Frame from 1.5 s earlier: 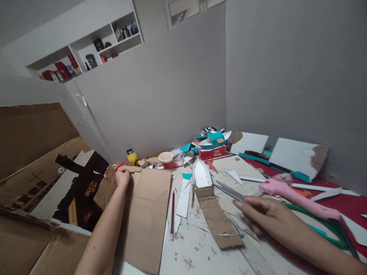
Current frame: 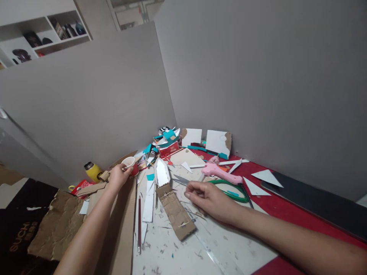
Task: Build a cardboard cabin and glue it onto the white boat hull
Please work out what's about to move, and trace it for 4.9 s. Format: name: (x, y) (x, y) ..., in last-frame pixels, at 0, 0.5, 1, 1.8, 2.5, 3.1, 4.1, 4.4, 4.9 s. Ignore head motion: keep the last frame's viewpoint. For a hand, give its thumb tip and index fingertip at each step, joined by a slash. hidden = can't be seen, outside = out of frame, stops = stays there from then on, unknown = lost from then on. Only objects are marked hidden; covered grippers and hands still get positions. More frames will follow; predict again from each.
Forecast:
red paper cup: (130, 165) (117, 165) (138, 162) (140, 163) (136, 160) (130, 157) (136, 160) (137, 159) (141, 160)
left hand: (132, 168)/(129, 169) (117, 165)/(112, 173) (139, 163)/(133, 169) (141, 163)/(136, 170) (137, 160)/(133, 167) (131, 157)/(127, 163) (136, 161)/(131, 168) (138, 160)/(133, 166) (143, 162)/(139, 164)
right hand: (184, 193)/(190, 199) (186, 196)/(194, 202) (188, 195)/(202, 200) (187, 196)/(200, 202) (187, 197)/(201, 203) (188, 200)/(202, 206) stops

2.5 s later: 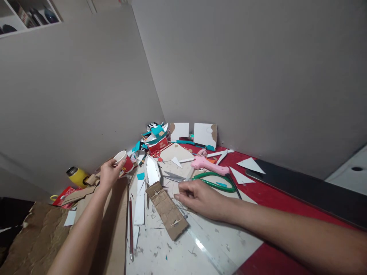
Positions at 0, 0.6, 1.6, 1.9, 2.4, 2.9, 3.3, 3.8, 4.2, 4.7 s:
red paper cup: (123, 162) (116, 159) (123, 162) (124, 160) (129, 161) stops
left hand: (125, 161)/(121, 169) (118, 159)/(115, 166) (125, 163)/(119, 170) (126, 161)/(121, 168) (132, 163)/(128, 165) (130, 166)/(122, 156) (84, 177)/(74, 176) (81, 193)/(76, 193) (67, 198)/(64, 195) unknown
right hand: (177, 196)/(192, 200) (179, 199)/(192, 203) (179, 200)/(191, 204) (179, 201)/(192, 205) (179, 201)/(192, 204) (178, 202)/(191, 206) (177, 204)/(191, 208) (176, 204)/(191, 208) (177, 206)/(191, 210) (177, 207)/(191, 212)

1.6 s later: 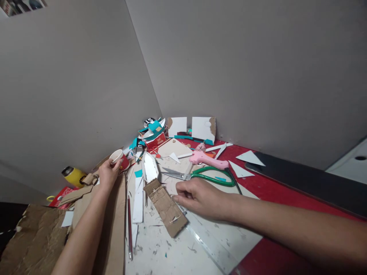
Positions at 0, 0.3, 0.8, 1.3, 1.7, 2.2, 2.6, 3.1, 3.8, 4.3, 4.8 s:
left hand: (121, 160)/(116, 168) (122, 159)/(118, 167) (129, 160)/(125, 163) (127, 164)/(118, 153) (79, 177)/(70, 176) (78, 193)/(73, 193) (63, 198)/(61, 196) unknown
right hand: (177, 196)/(190, 200) (178, 197)/(190, 201) (178, 198)/(190, 201) (177, 199)/(190, 202) (175, 201)/(189, 204) (175, 201)/(189, 204) (175, 203)/(190, 206) (176, 204)/(190, 208) stops

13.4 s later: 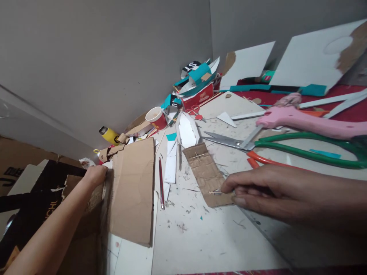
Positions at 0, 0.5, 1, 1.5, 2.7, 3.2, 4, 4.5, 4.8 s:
toothpick: hidden hidden hidden hidden hidden hidden (172, 112) (226, 153) (231, 169)
left hand: (104, 174)/(105, 177) (110, 175)/(108, 171) (112, 169)/(109, 168) (114, 150)/(114, 152) (155, 115)/(149, 119) (147, 114)/(151, 113) (174, 114)/(172, 110) (228, 153)/(221, 151) (239, 168)/(229, 174)

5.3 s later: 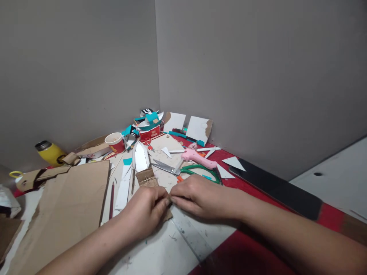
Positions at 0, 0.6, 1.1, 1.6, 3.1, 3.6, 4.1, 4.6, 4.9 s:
pink hot glue gun: (198, 158) (198, 158) (198, 158) (198, 158) (198, 158) (198, 158) (193, 155) (211, 140) (239, 162)
toothpick: (170, 199) hidden hidden hidden (156, 195) (151, 189) stops
left hand: (170, 200)/(166, 213) (161, 207)/(164, 209) (164, 186)/(160, 199) (143, 154)/(143, 152) (160, 190)/(155, 190) (155, 188)/(149, 180) (156, 188)/(150, 183) (154, 187)/(150, 187) (153, 187)/(149, 186)
right hand: (175, 200)/(182, 209) (171, 200)/(179, 208) (170, 193)/(172, 197) (176, 166)/(176, 174) (161, 208)/(158, 206) (236, 180)/(230, 177) (202, 167)/(198, 156) (215, 149)/(209, 140) (228, 171)/(211, 174)

